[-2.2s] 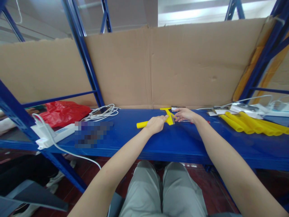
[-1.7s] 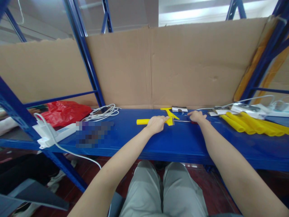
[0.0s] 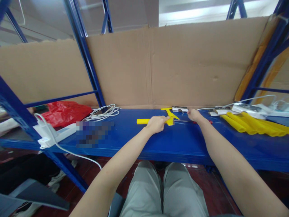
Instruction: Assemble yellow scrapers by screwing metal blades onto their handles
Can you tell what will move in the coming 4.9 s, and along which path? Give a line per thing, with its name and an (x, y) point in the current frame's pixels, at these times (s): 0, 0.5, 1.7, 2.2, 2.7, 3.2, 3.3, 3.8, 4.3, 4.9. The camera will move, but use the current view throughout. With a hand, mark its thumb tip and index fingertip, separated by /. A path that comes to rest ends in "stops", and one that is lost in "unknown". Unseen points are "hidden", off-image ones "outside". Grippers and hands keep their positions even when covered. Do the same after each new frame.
yellow scraper with long handle: (156, 121) (153, 105) (158, 126) (158, 126) (154, 122) (150, 118) (148, 114) (147, 116) (147, 119) (149, 123)
left hand: (163, 123)/(170, 119) (155, 94)/(156, 92) (167, 120)/(168, 118) (166, 111)/(168, 112) unknown
right hand: (189, 116)/(186, 114) (184, 110)/(181, 109) (168, 118)/(169, 115) (167, 116)/(169, 113) (167, 114)/(168, 116) (171, 114)/(171, 112) (173, 116)/(172, 112) (181, 112)/(179, 113) (192, 120)/(191, 120) (192, 125)/(193, 124)

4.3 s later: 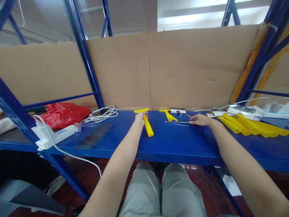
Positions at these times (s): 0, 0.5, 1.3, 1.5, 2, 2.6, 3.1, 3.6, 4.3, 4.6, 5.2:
yellow scraper with long handle: (146, 121) (147, 125) stops
red-handled screwdriver: (186, 122) (186, 123) (180, 120) (179, 121) (179, 121) (180, 121) (177, 119) (174, 119) stops
left hand: (147, 113)/(146, 110) (151, 118)/(154, 115) unknown
right hand: (190, 122)/(188, 121) (190, 126)/(191, 125) (185, 124)/(187, 122) (184, 125)/(186, 122) (184, 124)/(186, 122) (184, 124)/(186, 122) (182, 121)/(183, 121) (181, 121)/(181, 120) (178, 121)/(178, 122) stops

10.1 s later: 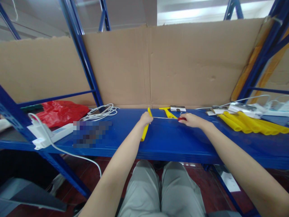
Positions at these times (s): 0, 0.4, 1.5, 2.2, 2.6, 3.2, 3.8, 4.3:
yellow scraper with long handle: (147, 125) (147, 125) (147, 124) (148, 125) (151, 122) (151, 122) (156, 121) (156, 122)
red-handled screwdriver: (174, 119) (174, 118) (174, 119) (176, 119) (181, 117) (185, 120) stops
left hand: (149, 120)/(151, 120) (150, 120)/(151, 121) (150, 119)/(152, 121) (154, 119)/(155, 120) (158, 117)/(159, 117) (158, 119)/(158, 111) (159, 122)/(164, 117) (159, 123)/(163, 117)
right hand: (179, 120)/(179, 122) (179, 121)/(181, 120) (178, 121)/(180, 122) (180, 121)/(182, 122) (187, 120)/(187, 120) (191, 122)/(190, 121) (191, 122)/(189, 122) (188, 119)/(186, 115)

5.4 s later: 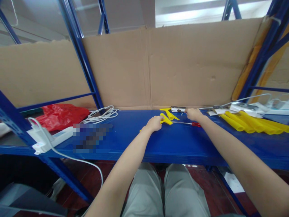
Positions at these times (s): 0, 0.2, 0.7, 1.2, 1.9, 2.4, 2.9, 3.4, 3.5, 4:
right hand: (188, 114)/(184, 113) (187, 114)/(182, 113) (185, 115)/(181, 114) (187, 119)/(188, 118) (186, 120)/(186, 120) (186, 119)/(186, 121) (183, 117)/(182, 119) (170, 114)/(169, 116) (170, 114)/(168, 117) (167, 114)/(166, 116)

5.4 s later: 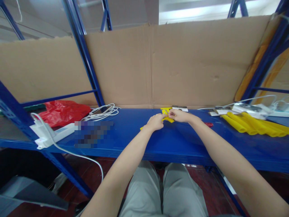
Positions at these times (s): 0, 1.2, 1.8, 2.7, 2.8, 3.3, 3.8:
left hand: (161, 122)/(168, 116) (159, 121)/(165, 116) (159, 120)/(165, 115) (162, 119)/(168, 113) (162, 117)/(168, 109) (164, 116)/(162, 106) (164, 117)/(161, 106)
right hand: (170, 116)/(169, 117) (169, 118)/(168, 119) (167, 115)/(165, 114) (174, 111)/(172, 109) (182, 108)/(178, 107) (187, 115)/(183, 113) (183, 115)/(180, 115)

